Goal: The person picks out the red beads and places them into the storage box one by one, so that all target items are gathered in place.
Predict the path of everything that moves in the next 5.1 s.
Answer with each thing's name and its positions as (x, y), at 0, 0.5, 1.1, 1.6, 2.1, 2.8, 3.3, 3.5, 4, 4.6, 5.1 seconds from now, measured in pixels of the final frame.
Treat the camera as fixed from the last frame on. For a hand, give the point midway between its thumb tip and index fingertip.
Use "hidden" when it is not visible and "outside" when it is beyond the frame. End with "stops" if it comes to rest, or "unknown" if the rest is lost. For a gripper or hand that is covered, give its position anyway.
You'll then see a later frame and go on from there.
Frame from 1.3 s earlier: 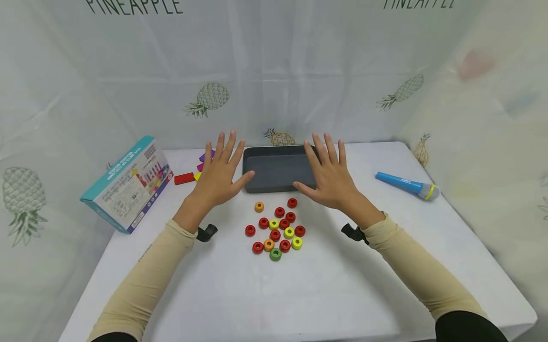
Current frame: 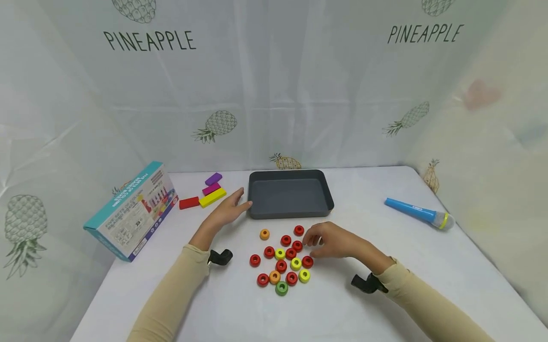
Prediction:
red bead: (307, 262) (306, 262) (307, 247) (306, 222) (305, 208) stops
right hand: (309, 255) (308, 267) (309, 252) (308, 227) (307, 212) (308, 205) stops

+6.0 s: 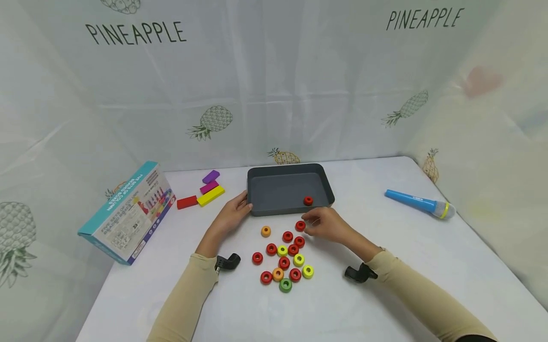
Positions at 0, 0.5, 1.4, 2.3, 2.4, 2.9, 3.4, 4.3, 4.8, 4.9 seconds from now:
red bead: (301, 225) (300, 225) (300, 224) (300, 218) (300, 216) (298, 208) (296, 203) stops
right hand: (306, 228) (301, 229) (301, 229) (301, 223) (302, 221) (300, 212) (297, 205) stops

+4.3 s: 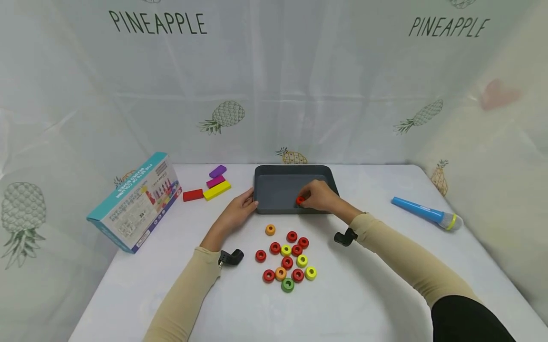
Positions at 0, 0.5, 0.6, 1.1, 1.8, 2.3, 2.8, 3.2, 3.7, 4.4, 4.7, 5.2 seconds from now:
right hand: (302, 204) (302, 203) (303, 203) (304, 203) (304, 198) (303, 199) (306, 208) (307, 221) (303, 234) (306, 247) stops

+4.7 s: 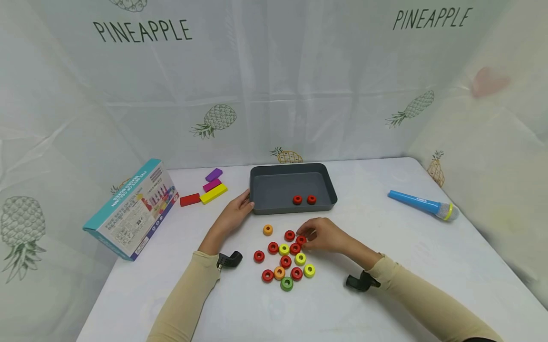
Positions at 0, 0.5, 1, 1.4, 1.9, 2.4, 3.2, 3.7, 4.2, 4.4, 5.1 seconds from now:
red bead: (301, 240) (301, 240) (301, 240) (302, 233) (301, 225) (300, 214) (299, 198) (301, 193) stops
right hand: (302, 245) (302, 246) (302, 246) (302, 238) (301, 230) (300, 218) (301, 202) (303, 195) stops

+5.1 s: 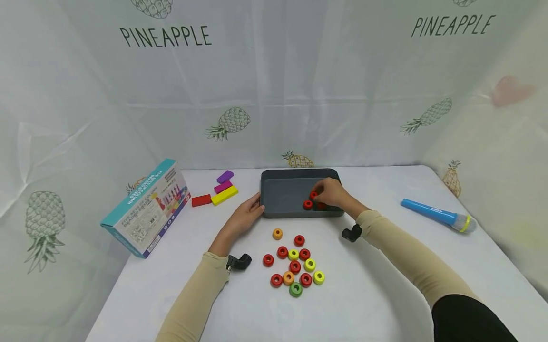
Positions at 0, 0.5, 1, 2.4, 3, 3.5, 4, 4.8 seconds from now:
right hand: (315, 197) (315, 198) (318, 194) (311, 215) (303, 232) (298, 240) stops

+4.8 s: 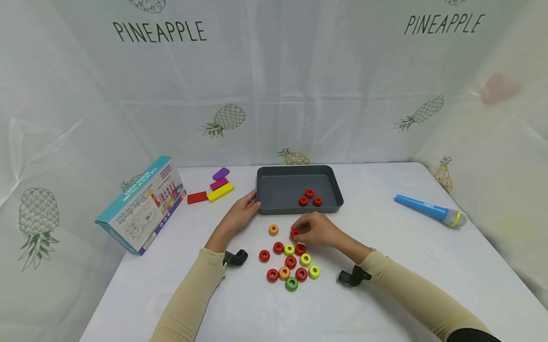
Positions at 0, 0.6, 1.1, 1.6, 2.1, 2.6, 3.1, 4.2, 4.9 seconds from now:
red bead: (295, 234) (295, 228) (293, 219) (292, 209) (291, 204) stops
right hand: (294, 238) (293, 231) (292, 223) (291, 214) (291, 207) (290, 201) stops

